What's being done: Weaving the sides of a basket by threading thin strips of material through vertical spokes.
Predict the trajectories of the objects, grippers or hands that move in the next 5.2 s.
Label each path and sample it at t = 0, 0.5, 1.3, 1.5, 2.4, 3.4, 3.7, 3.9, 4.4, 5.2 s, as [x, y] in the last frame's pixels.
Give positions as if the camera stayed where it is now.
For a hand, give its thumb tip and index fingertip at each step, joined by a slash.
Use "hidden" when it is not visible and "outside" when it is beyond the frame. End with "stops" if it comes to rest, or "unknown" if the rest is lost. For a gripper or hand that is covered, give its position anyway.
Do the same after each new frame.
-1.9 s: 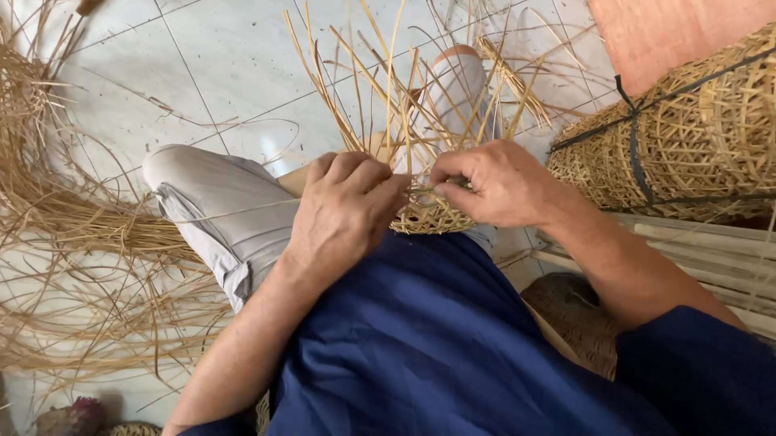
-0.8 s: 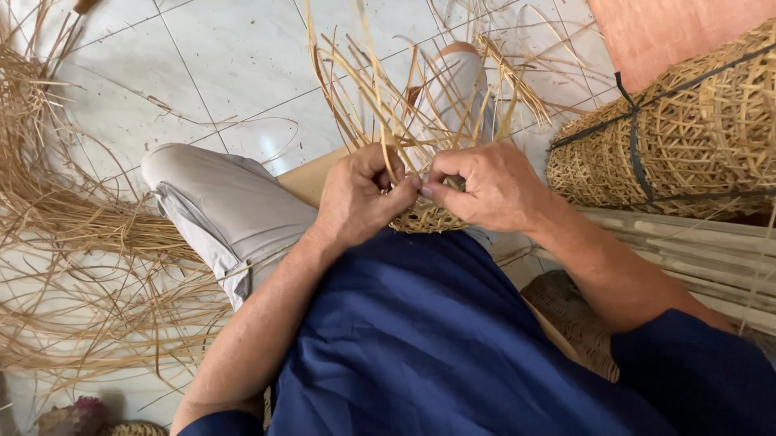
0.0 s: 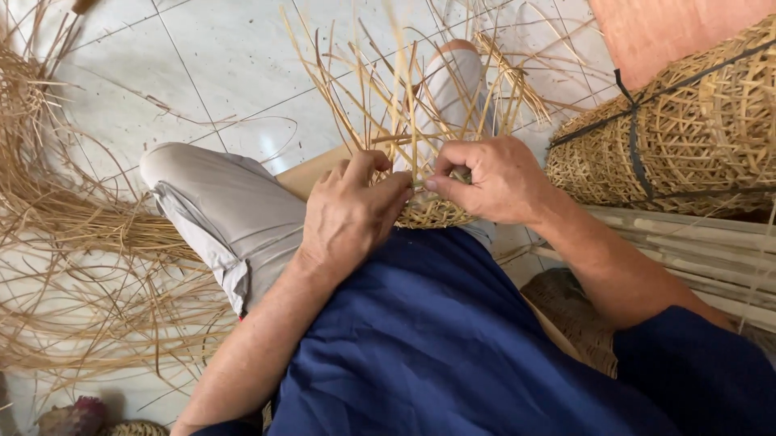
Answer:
small unfinished woven bamboo basket: [427, 202] [431, 203] [424, 192] [423, 190] [430, 188] [416, 192] stops
left hand: [408, 187]/[407, 182] [417, 192]/[419, 185] [427, 214]/[420, 155] [429, 212]/[421, 156] [444, 216]/[415, 154] [408, 191]/[406, 164] [398, 173]/[407, 164] [394, 165]/[399, 160] [399, 171]/[394, 165] [395, 176]/[386, 156]
right hand: [436, 185]/[441, 185] [439, 181]/[442, 187] [443, 190]/[440, 166] [440, 185]/[429, 162] [460, 176]/[443, 160] [441, 189]/[433, 174] [431, 188]/[427, 173] [430, 184]/[420, 169] [438, 164]/[408, 135] [429, 188]/[436, 163]

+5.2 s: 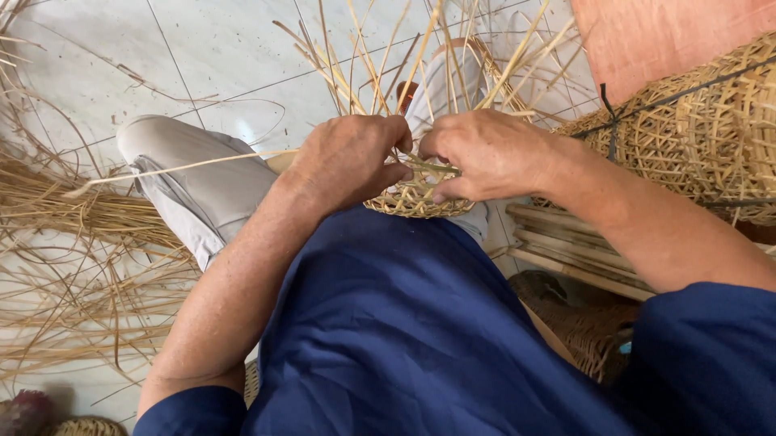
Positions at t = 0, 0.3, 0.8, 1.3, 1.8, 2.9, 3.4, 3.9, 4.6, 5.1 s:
small unfinished woven bamboo basket: [417, 188] [419, 188] [419, 191] [410, 186] [420, 193] [415, 194] [409, 193] [411, 199] [426, 206] [421, 202]
left hand: [401, 174]/[394, 153] [402, 178]/[393, 155] [406, 180]/[389, 156] [338, 144]/[326, 142] [424, 167]/[364, 181] [388, 139]/[379, 147] [383, 113]/[349, 106] [431, 119]/[419, 109] [405, 172]/[408, 159] [383, 164]/[390, 157]
right hand: [434, 189]/[443, 165] [431, 192]/[442, 171] [428, 173]/[441, 180] [428, 174]/[439, 183] [423, 170]/[436, 180] [422, 170]/[440, 181] [419, 181]/[431, 194] [422, 198]/[437, 203] [421, 191]/[458, 203] [419, 189]/[440, 197]

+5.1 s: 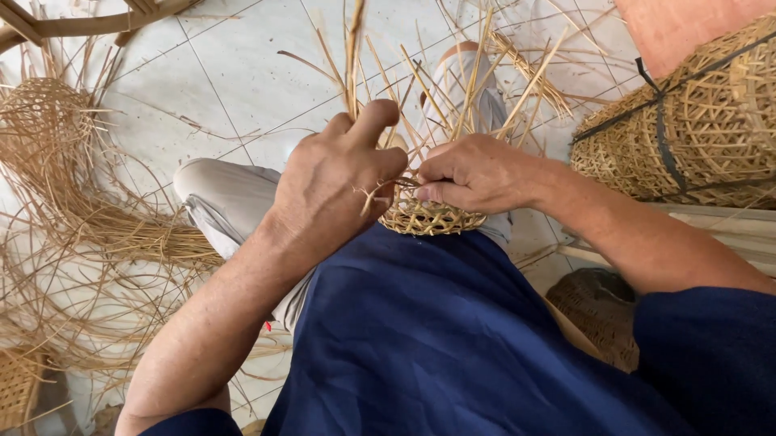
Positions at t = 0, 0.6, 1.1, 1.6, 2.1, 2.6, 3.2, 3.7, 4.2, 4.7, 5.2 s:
left hand: [377, 176]/[381, 168] [224, 214]/[222, 211] [415, 223]/[406, 166] [415, 219]/[410, 172] [409, 213]/[401, 177] [408, 205]/[406, 171] [404, 185]/[415, 176] [395, 185]/[407, 180] [401, 182]/[405, 186] [406, 191]/[413, 187] [416, 201]/[416, 181]
right hand: [424, 193]/[447, 198] [426, 193]/[458, 199] [432, 189]/[461, 196] [428, 190]/[458, 196] [427, 203]/[457, 193] [434, 193]/[456, 188] [443, 194]/[422, 157] [435, 202]/[442, 191] [433, 178]/[445, 198] [436, 180]/[460, 194] [439, 205]/[451, 193]

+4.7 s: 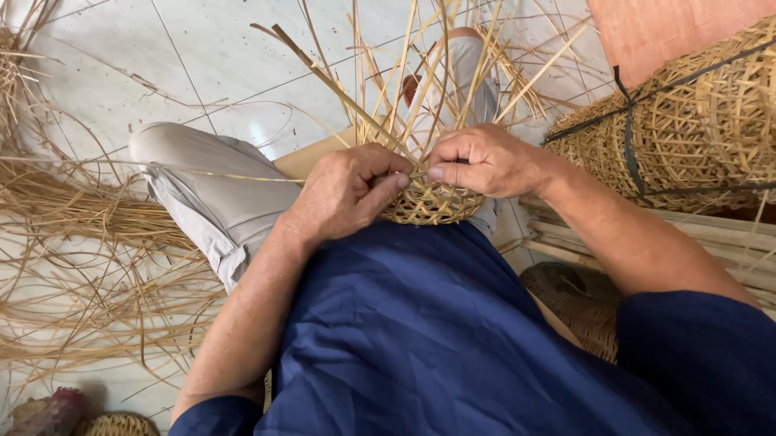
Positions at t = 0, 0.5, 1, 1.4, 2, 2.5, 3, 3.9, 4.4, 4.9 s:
left hand: [403, 179]/[409, 176] [411, 191]/[411, 170] [415, 195]/[421, 178] [415, 191]/[417, 176] [413, 188]/[414, 172] [405, 191]/[411, 171] [415, 194]/[415, 178] [422, 190]/[414, 163] [421, 189]/[411, 145] [426, 191]/[413, 152]
right hand: [433, 170]/[454, 187] [431, 197]/[444, 185] [448, 161]/[432, 148] [419, 143]/[407, 141] [416, 147]/[406, 112] [416, 119]/[439, 136] [448, 151]/[442, 162] [451, 146]/[427, 148] [444, 180]/[462, 164] [445, 188]/[466, 170]

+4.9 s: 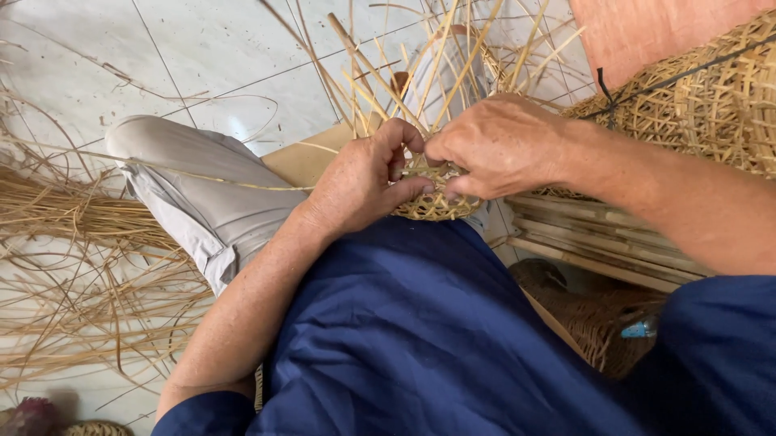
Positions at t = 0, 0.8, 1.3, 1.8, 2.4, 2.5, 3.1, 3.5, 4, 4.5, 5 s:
small unfinished woven bamboo basket: [435, 189] [441, 186] [438, 193] [431, 193] [426, 193] [425, 195] [424, 187] [427, 195] [428, 199] [422, 199] [418, 200]
left hand: [425, 189]/[413, 150] [412, 205]/[408, 170] [399, 212]/[401, 177] [393, 211]/[393, 182] [402, 207]/[393, 176] [401, 209]/[392, 177] [360, 185]/[371, 154] [396, 135]/[398, 140] [421, 125]/[446, 98] [395, 135]/[381, 130] [371, 157]/[373, 163]
right hand: [444, 187]/[464, 169] [468, 151]/[453, 161] [477, 159]/[452, 174] [474, 196]/[452, 178] [453, 187]/[458, 180] [448, 194]/[457, 188] [434, 167]/[446, 182] [423, 175]/[447, 186] [426, 180]/[422, 188] [427, 185]/[443, 193] [421, 187]/[418, 187]

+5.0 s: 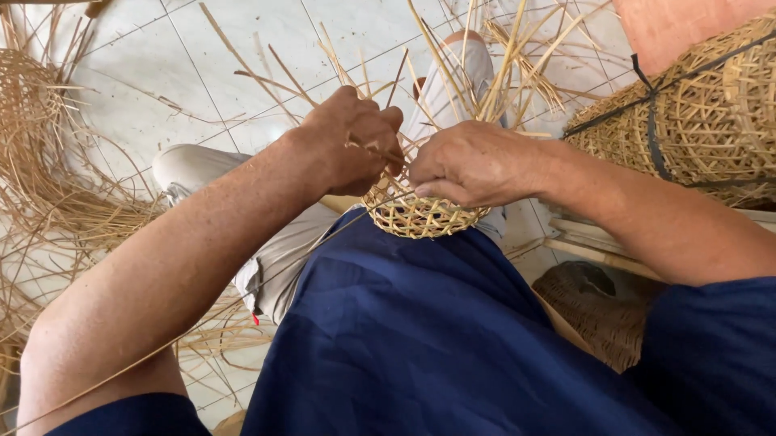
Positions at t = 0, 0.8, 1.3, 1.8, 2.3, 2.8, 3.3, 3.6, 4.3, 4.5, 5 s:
small unfinished woven bamboo basket: [421, 203] [425, 195] [423, 192] [442, 197] [443, 199] [443, 201] [439, 199] [432, 199] [437, 199] [435, 203] [430, 202]
left hand: [371, 165]/[374, 170] [316, 176]/[314, 190] [312, 258]/[306, 258] [414, 212]/[406, 189] [429, 202]/[423, 152] [429, 199]/[414, 167] [424, 199]/[414, 149] [414, 163]/[425, 153] [406, 180]/[416, 154] [412, 188]/[411, 174] [399, 209]/[403, 180]
right hand: [421, 191]/[421, 191] [435, 176]/[459, 188] [436, 176]/[458, 184] [451, 183]/[460, 192] [462, 195]/[466, 200] [459, 188]/[468, 202] [455, 186]/[456, 193] [456, 183]/[463, 192] [449, 184]/[454, 195] [448, 192]/[456, 201] [445, 194]/[467, 193]

